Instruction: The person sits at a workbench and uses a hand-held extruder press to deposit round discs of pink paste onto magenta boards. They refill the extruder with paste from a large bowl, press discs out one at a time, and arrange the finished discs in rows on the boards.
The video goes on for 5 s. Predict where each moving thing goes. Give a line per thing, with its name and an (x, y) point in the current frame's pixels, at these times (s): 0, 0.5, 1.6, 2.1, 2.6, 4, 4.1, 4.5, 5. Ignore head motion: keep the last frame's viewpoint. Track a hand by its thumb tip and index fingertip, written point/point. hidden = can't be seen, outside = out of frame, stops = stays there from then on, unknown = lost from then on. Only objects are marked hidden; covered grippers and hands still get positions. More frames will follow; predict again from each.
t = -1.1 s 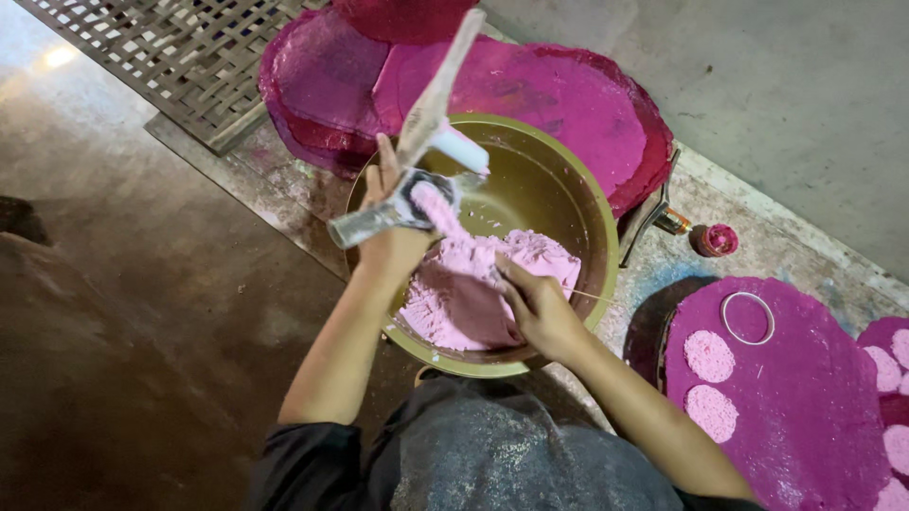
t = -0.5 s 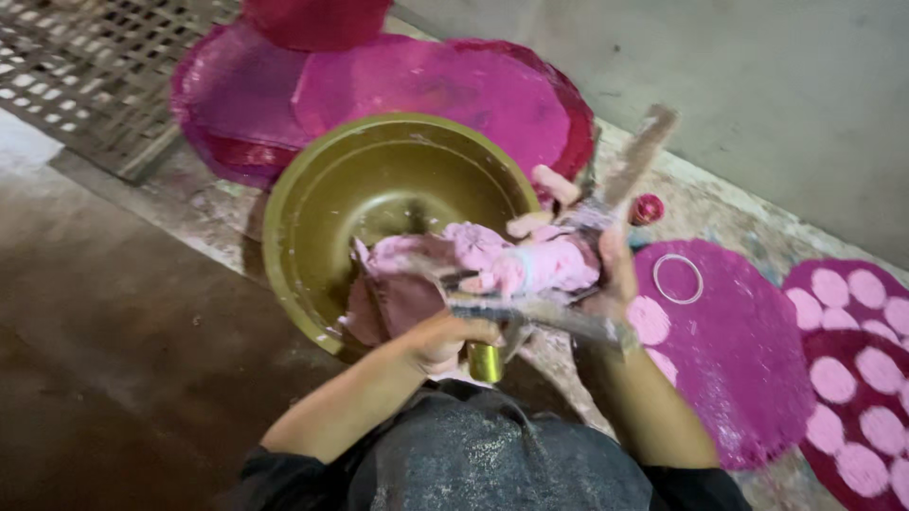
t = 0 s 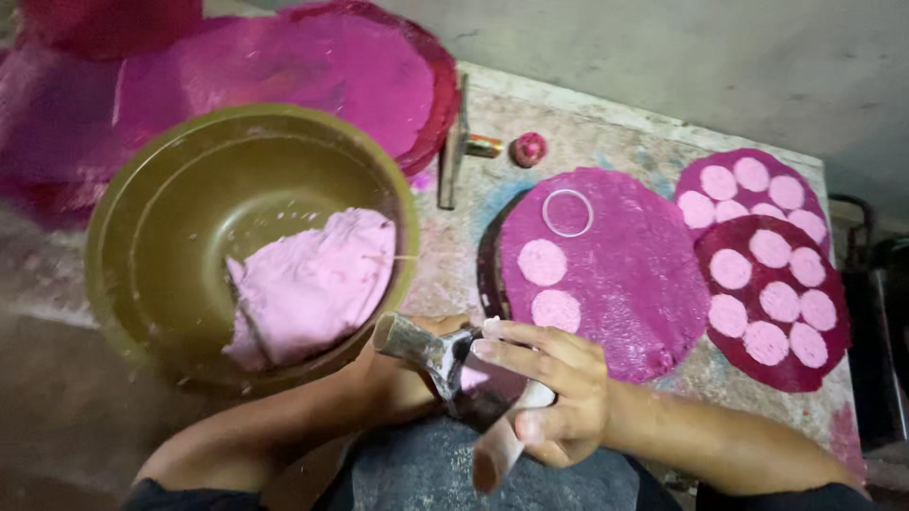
metal hand extruder press: (476, 380) (634, 311) (642, 301) (617, 270) (564, 244) (574, 231) (568, 229) (662, 240) (703, 260)
thin white ring mold: (567, 213) (569, 212) (534, 263) (532, 263) (532, 263) (532, 263) (532, 263) (535, 262) (548, 218)
left hand: (481, 383)/(481, 350) (553, 250)/(574, 209) (539, 271)/(537, 231) (531, 187)/(549, 162) (472, 164)/(487, 160) (493, 144)/(513, 150) (489, 137)/(517, 142) (529, 296)/(544, 224) (543, 256)/(545, 185)
right hand: (510, 416)/(528, 403) (659, 419)/(641, 335) (671, 380)/(617, 344) (688, 304)/(653, 325) (610, 264)/(605, 317) (606, 257)/(597, 276) (604, 256)/(591, 265) (697, 297)/(645, 265) (730, 322)/(681, 283)

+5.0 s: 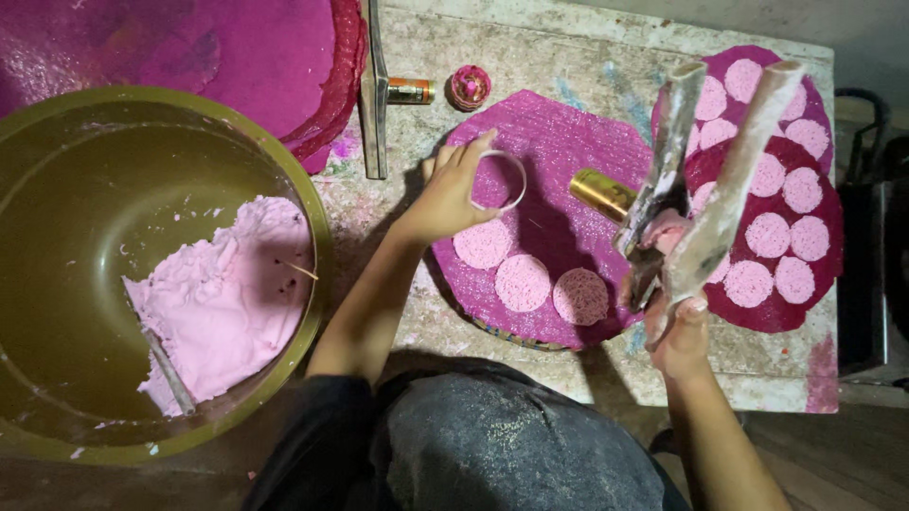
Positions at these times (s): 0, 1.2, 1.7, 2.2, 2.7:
metal hand extruder press: (675, 227) (536, 146) (520, 156) (531, 133) (602, 151)
left hand: (497, 223)/(490, 137) (420, 63)/(446, 90) (411, 61)/(439, 88) (424, 43)/(451, 65) (495, 201)/(479, 126)
right hand: (701, 309)/(651, 251) (573, 160)/(591, 180) (556, 165)/(560, 182) (563, 151)/(569, 159) (644, 210)/(611, 191)

